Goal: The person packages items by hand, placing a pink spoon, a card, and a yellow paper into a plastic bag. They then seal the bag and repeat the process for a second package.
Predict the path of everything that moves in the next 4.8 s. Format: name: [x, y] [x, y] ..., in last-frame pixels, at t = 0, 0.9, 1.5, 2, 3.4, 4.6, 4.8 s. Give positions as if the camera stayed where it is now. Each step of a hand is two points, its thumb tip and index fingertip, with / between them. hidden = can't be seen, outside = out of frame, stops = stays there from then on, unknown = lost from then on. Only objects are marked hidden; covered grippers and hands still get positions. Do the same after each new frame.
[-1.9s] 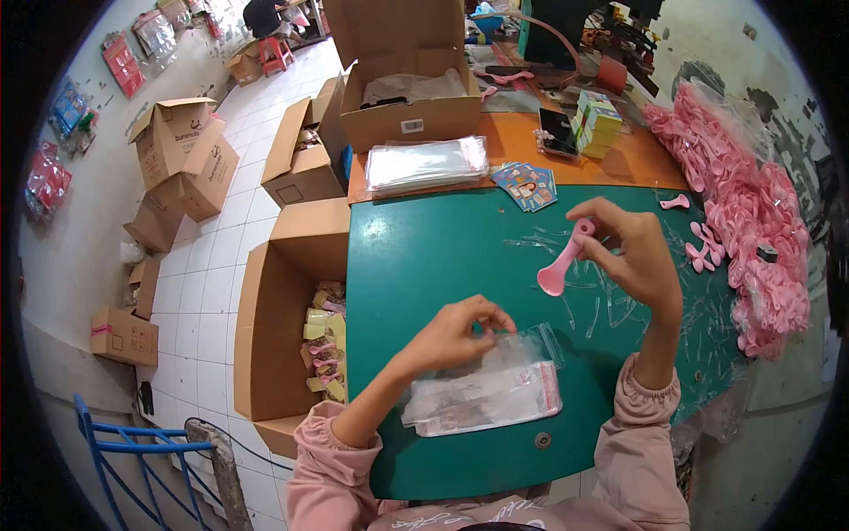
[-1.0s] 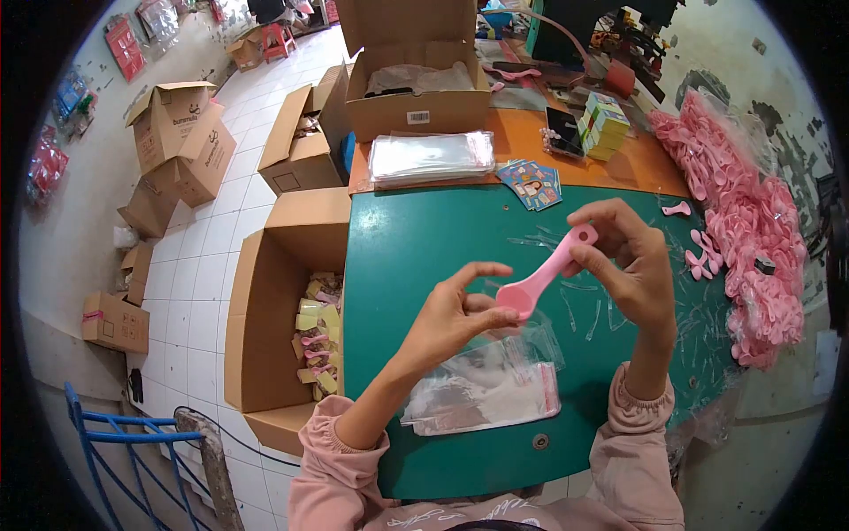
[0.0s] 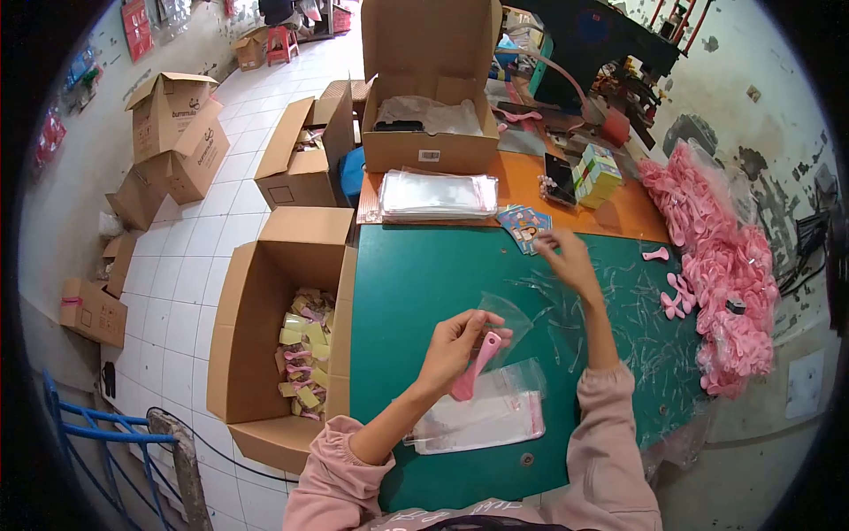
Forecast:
pink plastic spoon: [476, 366] [476, 369] [480, 369] [493, 373] hidden hidden [462, 409]
picture card with yellow back: [531, 234] [551, 326] [566, 317] [551, 352] [468, 350] [453, 383] [452, 369]
clear plastic bag: [478, 358] [480, 375] [491, 369] [500, 369] [464, 370] [454, 398] [451, 391]
left hand: [482, 310]/[501, 322] [498, 335]/[506, 340] [502, 335]/[510, 339] [510, 350]/[514, 346] [435, 411]/[423, 371] [440, 429]/[427, 388] [434, 412]/[423, 372]
right hand: [537, 243]/[539, 240] [583, 315]/[568, 299] [601, 314]/[587, 293] [567, 349]/[557, 329] [468, 431]/[465, 408] [459, 462]/[462, 454] [497, 478]/[498, 468]

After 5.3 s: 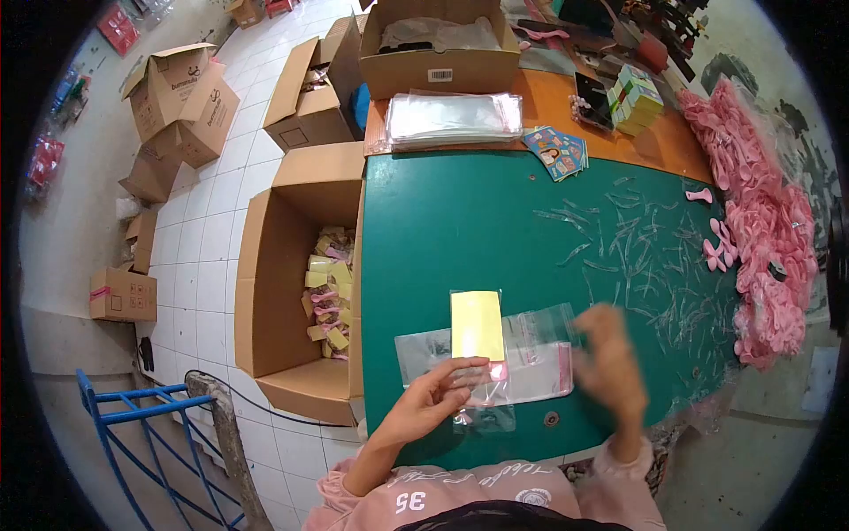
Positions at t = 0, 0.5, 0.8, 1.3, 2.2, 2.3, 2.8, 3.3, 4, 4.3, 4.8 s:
pink plastic spoon: [497, 370] [499, 383] [498, 387] [496, 386] hidden hidden hidden hidden hidden hidden hidden
pink plastic spoon: [698, 195] [698, 195] [698, 195] [698, 195] [702, 203] [699, 211] [665, 252] [559, 311] [567, 306] [555, 320] [582, 298]
picture card with yellow back: [476, 325] [475, 341] [476, 344] [472, 345] hidden hidden hidden hidden hidden hidden hidden
clear plastic bag: [517, 336] [517, 336] [517, 336] [517, 336] [517, 336] [517, 336] [489, 340] [490, 360] [487, 365] [491, 365] [502, 358]
left hand: [466, 392]/[482, 362] [469, 413]/[467, 395] [471, 406]/[461, 396] [459, 399]/[453, 387] [289, 354]/[280, 342] [314, 336]/[302, 317] [510, 334]/[513, 314] [508, 321]/[504, 306] [512, 331]/[512, 311] [520, 335]/[526, 312] [519, 325]/[524, 307]
right hand: [583, 350]/[581, 322] [504, 401]/[506, 388] [501, 391]/[505, 386] [499, 381]/[505, 371] [699, 214]/[700, 201] [703, 216]/[703, 205] [687, 241]/[691, 219] [580, 292]/[586, 276] [597, 295]/[609, 278] [579, 303]/[592, 281] [616, 289]/[638, 282]

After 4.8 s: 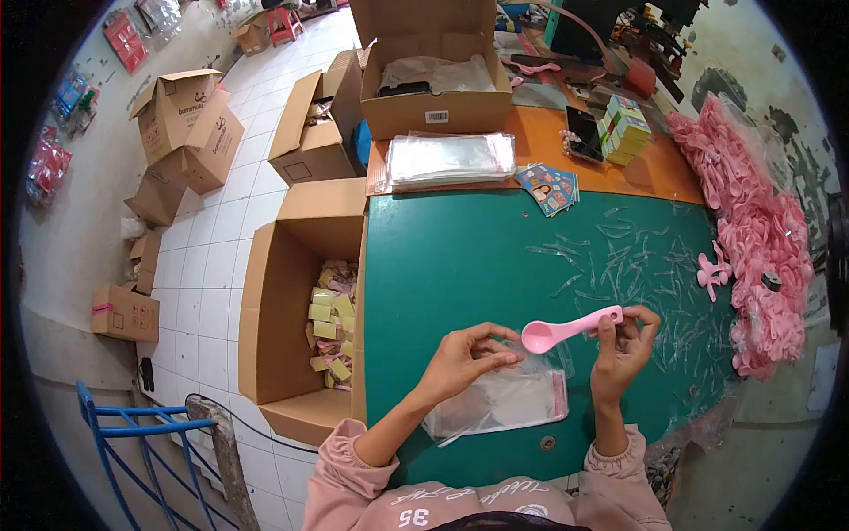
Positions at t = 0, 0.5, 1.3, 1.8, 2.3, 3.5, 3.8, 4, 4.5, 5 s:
pink plastic spoon: [570, 328] [564, 336] [563, 337] [533, 358] [483, 375] [497, 380] [502, 397] [493, 394] [497, 393] [506, 378]
picture card with yellow back: [550, 194] [550, 194] [550, 194] [550, 194] [550, 194] [561, 348] [545, 365] [533, 360] [507, 373] [515, 359]
clear plastic bag: [494, 385] [493, 387] [494, 388] [494, 389] [484, 380] [496, 386] [499, 393] [500, 386] [511, 379] [524, 377]
left hand: [512, 355]/[517, 339] [513, 356]/[516, 332] [510, 353]/[508, 334] [522, 357]/[526, 333] [488, 331]/[506, 340] [505, 345]/[518, 348] [520, 362]/[527, 361] [512, 358]/[518, 330] [470, 387]/[475, 327] [474, 403]/[437, 344]
right hand: [603, 318]/[624, 310] [595, 323]/[617, 313] [599, 319]/[616, 309] [548, 344]/[567, 324] [563, 274]/[539, 275] [585, 335]/[573, 319] [549, 358]/[551, 337] [542, 368]/[544, 344] [539, 381]/[547, 373] [541, 384]/[551, 369]

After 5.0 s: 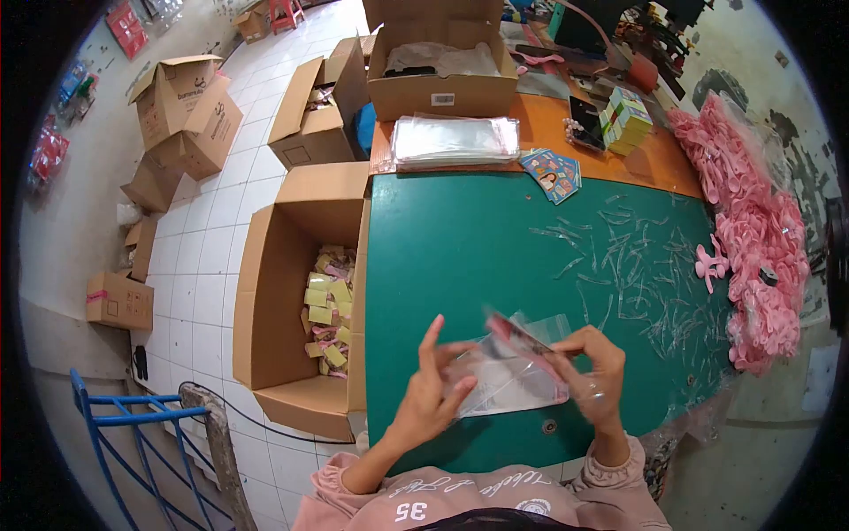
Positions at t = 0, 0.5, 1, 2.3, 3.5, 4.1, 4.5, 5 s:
pink plastic spoon: [520, 345] [502, 359] [501, 372] [511, 384] [503, 402] [300, 320] hidden hidden
pink plastic spoon: hidden hidden hidden hidden hidden [715, 263] [716, 260] [701, 237]
picture card with yellow back: [521, 336] [485, 320] [483, 333] [488, 344] [484, 359] [284, 310] hidden hidden
clear plastic bag: [533, 349] [486, 342] [484, 353] [492, 369] [483, 370] [290, 313] hidden hidden
left hand: [479, 381]/[442, 320] [457, 397]/[442, 357] [460, 399]/[456, 359] [472, 411]/[473, 395] [469, 414]/[464, 385] [264, 360]/[255, 349] [325, 317]/[325, 307] [493, 349]/[498, 321]
right hand: [548, 361]/[557, 346] [486, 407]/[489, 392] [481, 417]/[486, 407] [516, 404]/[520, 391] [510, 397]/[509, 374] [708, 278]/[714, 274] [722, 257]/[726, 257] [714, 230]/[726, 223]

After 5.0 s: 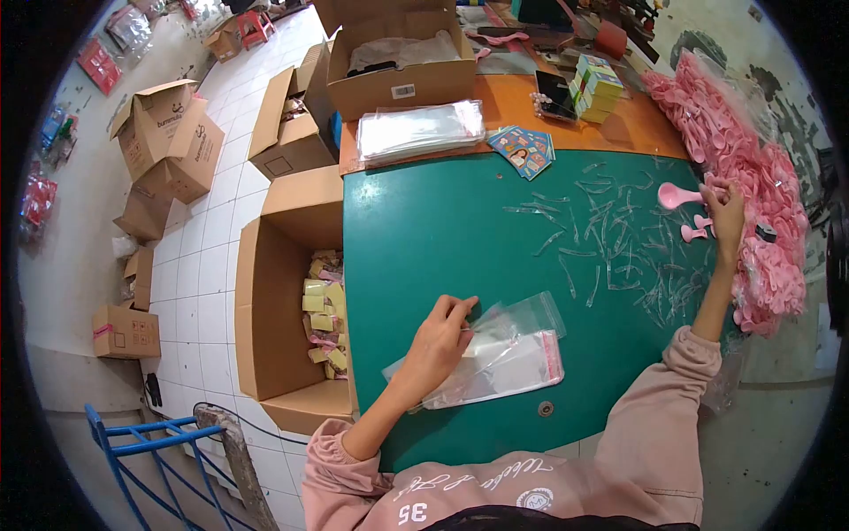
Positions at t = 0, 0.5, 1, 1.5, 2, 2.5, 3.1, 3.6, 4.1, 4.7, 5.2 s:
pink plastic spoon: [688, 196] [628, 204] [534, 302] [527, 320] [534, 314] [527, 320] [519, 332] [444, 329] [415, 352] [437, 352] [459, 362]
picture card with yellow back: hidden hidden [524, 156] [524, 156] [524, 156] [524, 156] [524, 156] [524, 156] [526, 154] [511, 186] [519, 331]
clear plastic bag: [458, 356] [468, 357] [464, 359] [464, 363] [470, 358] [472, 357] [480, 358] [424, 332] [391, 368] [462, 331] [474, 347]
left hand: [475, 334]/[476, 305] [473, 328]/[470, 308] [470, 329]/[481, 310] [468, 346]/[485, 304] [479, 345]/[479, 315] [479, 335]/[476, 304] [487, 332]/[495, 324] [398, 333]/[434, 318] [345, 365]/[389, 346] [438, 309]/[462, 308] [465, 327]/[485, 332]
right hand: [701, 188]/[713, 180] [653, 192]/[655, 190] [558, 287]/[562, 274] [548, 311]/[554, 300] [573, 296]/[585, 287] [567, 304]/[580, 295] [541, 325]/[560, 301] [661, 194]/[658, 194] [533, 155]/[542, 140] [561, 178]/[548, 167] [574, 289]/[551, 275]

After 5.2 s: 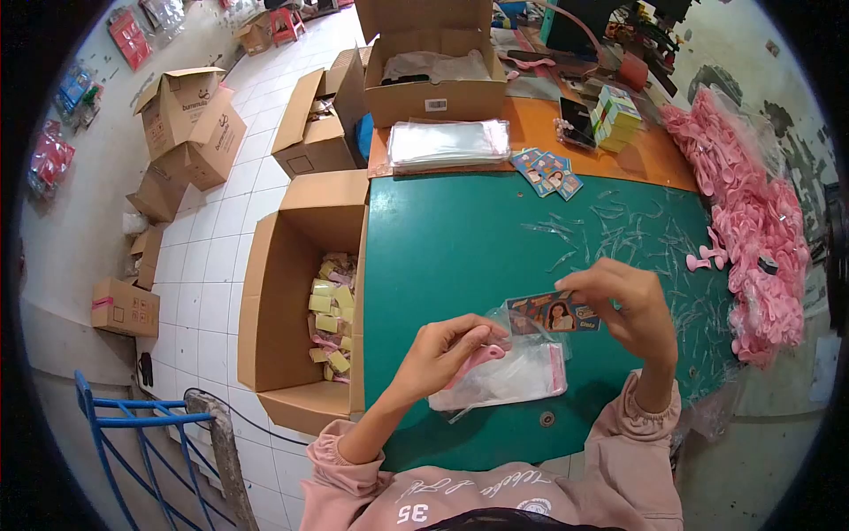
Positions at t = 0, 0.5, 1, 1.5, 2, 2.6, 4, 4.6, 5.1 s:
pink plastic spoon: [475, 361] [484, 363] [488, 376] [481, 393] [485, 368] [473, 398] [496, 403] stops
picture card with yellow back: [552, 313] [550, 337] [507, 356] [474, 381] [486, 332] [481, 344] [473, 361] [470, 366] [467, 365]
clear plastic bag: [483, 354] [485, 358] [486, 364] [497, 383] [481, 351] [479, 363] [479, 390] [473, 376] [472, 374]
left hand: [483, 328]/[500, 335] [493, 340]/[504, 345] [498, 355]/[491, 296] [452, 393]/[439, 316] [438, 405]/[431, 368] [451, 423]/[445, 375] [452, 413]/[474, 398] [464, 421]/[456, 413] [458, 410]/[446, 400]
right hand: [587, 298]/[569, 282] [576, 325]/[561, 308] [515, 359]/[521, 343] [526, 371]/[535, 365] [480, 420]/[480, 398] [462, 418]/[467, 404] [499, 415]/[498, 396] [499, 405]/[501, 401] [498, 390]/[506, 390]

